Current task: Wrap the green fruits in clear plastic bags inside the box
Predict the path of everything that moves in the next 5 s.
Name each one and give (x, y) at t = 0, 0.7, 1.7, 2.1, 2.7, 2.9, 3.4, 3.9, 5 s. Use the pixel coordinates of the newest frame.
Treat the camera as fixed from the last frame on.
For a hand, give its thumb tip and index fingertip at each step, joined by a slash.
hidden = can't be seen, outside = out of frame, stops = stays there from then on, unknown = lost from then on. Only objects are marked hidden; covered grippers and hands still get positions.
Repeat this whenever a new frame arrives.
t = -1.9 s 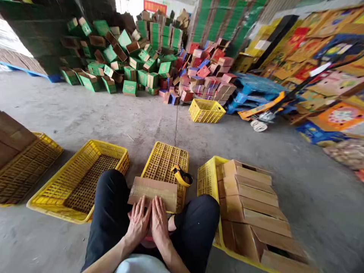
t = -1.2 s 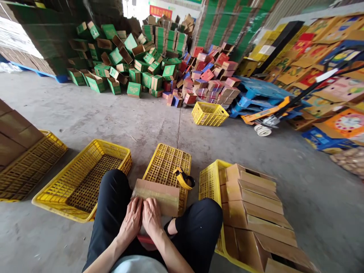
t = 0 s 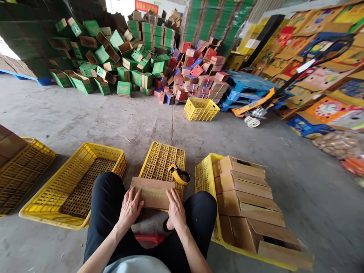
taped brown cardboard box: (152, 194) (151, 195) (152, 195) (151, 194) (153, 194) (154, 194) (154, 193) (158, 192) (159, 190)
left hand: (139, 199)/(140, 190) (148, 211)/(151, 196) (136, 212)/(141, 198) (142, 211)/(148, 197) (134, 199)/(138, 186) (135, 196)/(136, 184) (146, 196)/(144, 180) (177, 220)/(173, 194) (153, 210)/(160, 193)
right hand: (174, 202)/(166, 191) (163, 211)/(165, 198) (168, 206)/(164, 198) (157, 211)/(154, 199) (165, 199)/(167, 189) (160, 201)/(165, 190) unknown

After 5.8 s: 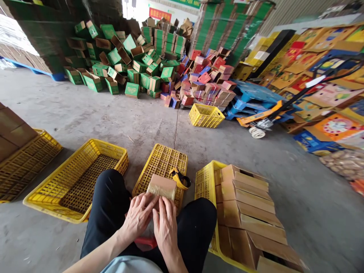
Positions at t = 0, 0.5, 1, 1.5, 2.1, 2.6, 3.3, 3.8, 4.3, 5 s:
left hand: (150, 209)/(157, 195) (158, 212)/(158, 193) (157, 198)/(160, 185) (155, 197)/(159, 185) (155, 196)/(158, 184) (155, 201)/(155, 184) (154, 209)/(158, 196) (155, 209)/(158, 193) (150, 214)/(151, 196) (148, 210)/(150, 194)
right hand: (155, 210)/(158, 196) (162, 205)/(160, 195) (162, 195)/(160, 189) (166, 196)/(165, 186) (174, 195)/(171, 187) (167, 212)/(173, 196) (167, 212)/(170, 202) (159, 201)/(155, 199) (155, 193)/(155, 184) (152, 203)/(149, 192)

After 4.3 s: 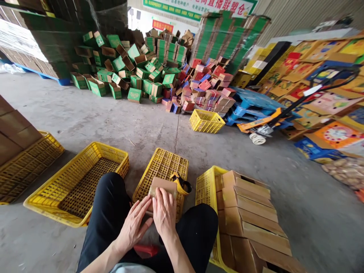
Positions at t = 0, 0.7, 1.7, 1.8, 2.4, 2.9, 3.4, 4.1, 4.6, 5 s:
left hand: (150, 219)/(151, 199) (148, 214)/(150, 197) (162, 212)/(162, 196) (161, 208)/(163, 196) (159, 205)/(165, 194) (161, 210)/(165, 196) (155, 222)/(160, 205) (153, 214)/(160, 203) (154, 215)/(159, 203) (159, 217)/(161, 199)
right hand: (156, 197)/(156, 188) (152, 207)/(150, 195) (167, 205)/(163, 196) (169, 202)/(165, 193) (181, 204)/(171, 194) (175, 216)/(170, 203) (166, 219)/(170, 205) (157, 206)/(154, 198) (157, 196)/(155, 189) (163, 198)/(158, 190)

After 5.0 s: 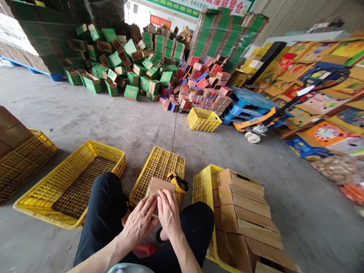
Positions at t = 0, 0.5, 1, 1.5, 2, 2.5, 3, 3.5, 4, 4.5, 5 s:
left hand: (157, 217)/(160, 199) (158, 212)/(159, 196) (157, 201)/(161, 191) (152, 209)/(155, 192) (155, 215)/(155, 194) (154, 214)/(158, 200) (152, 213)/(156, 201) (154, 217)/(161, 204) (159, 213)/(157, 190) (148, 202)/(143, 185) (161, 220)/(156, 192)
right hand: (161, 198)/(156, 190) (163, 198)/(157, 188) (165, 210)/(161, 194) (169, 207)/(172, 193) (161, 214)/(171, 197) (161, 215)/(163, 200) (164, 218)/(166, 206) (162, 209)/(160, 200) (158, 206)/(164, 191) (165, 206)/(173, 192) (174, 203)/(178, 190)

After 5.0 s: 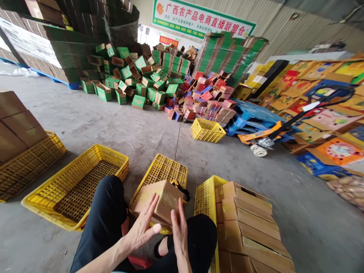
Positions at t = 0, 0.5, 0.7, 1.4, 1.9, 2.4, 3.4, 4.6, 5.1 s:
left hand: (160, 227)/(156, 198) (168, 237)/(172, 219) (152, 225)/(158, 212) (143, 212)/(147, 204) (142, 213)/(146, 204) (142, 212)/(145, 201) (149, 211)/(151, 204) (143, 201)/(147, 195) (145, 201)/(148, 193)
right hand: (173, 211)/(178, 197) (172, 216)/(176, 202) (163, 216)/(170, 205) (147, 220)/(146, 205) (148, 220)/(150, 206) (157, 225)/(163, 211) (154, 217)/(154, 205) (154, 208)/(154, 199) (169, 214)/(169, 205)

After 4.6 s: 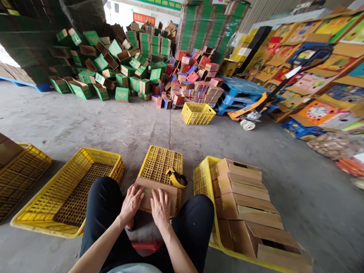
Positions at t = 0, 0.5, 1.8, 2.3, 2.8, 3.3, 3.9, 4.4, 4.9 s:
left hand: (142, 193)/(145, 187) (143, 194)/(145, 186) (143, 198)/(145, 189) (138, 195)/(141, 184) (144, 200)/(146, 188) (139, 201)/(139, 190) (145, 208)/(148, 197) (139, 196)/(141, 186) (139, 194)/(139, 184)
right hand: (153, 198)/(152, 189) (169, 201)/(168, 192) (148, 199)/(146, 189) (142, 192)/(140, 184) (151, 208)/(149, 196) (161, 212)/(159, 202) (152, 209)/(147, 199) (145, 196)/(142, 193) (155, 200)/(153, 191)

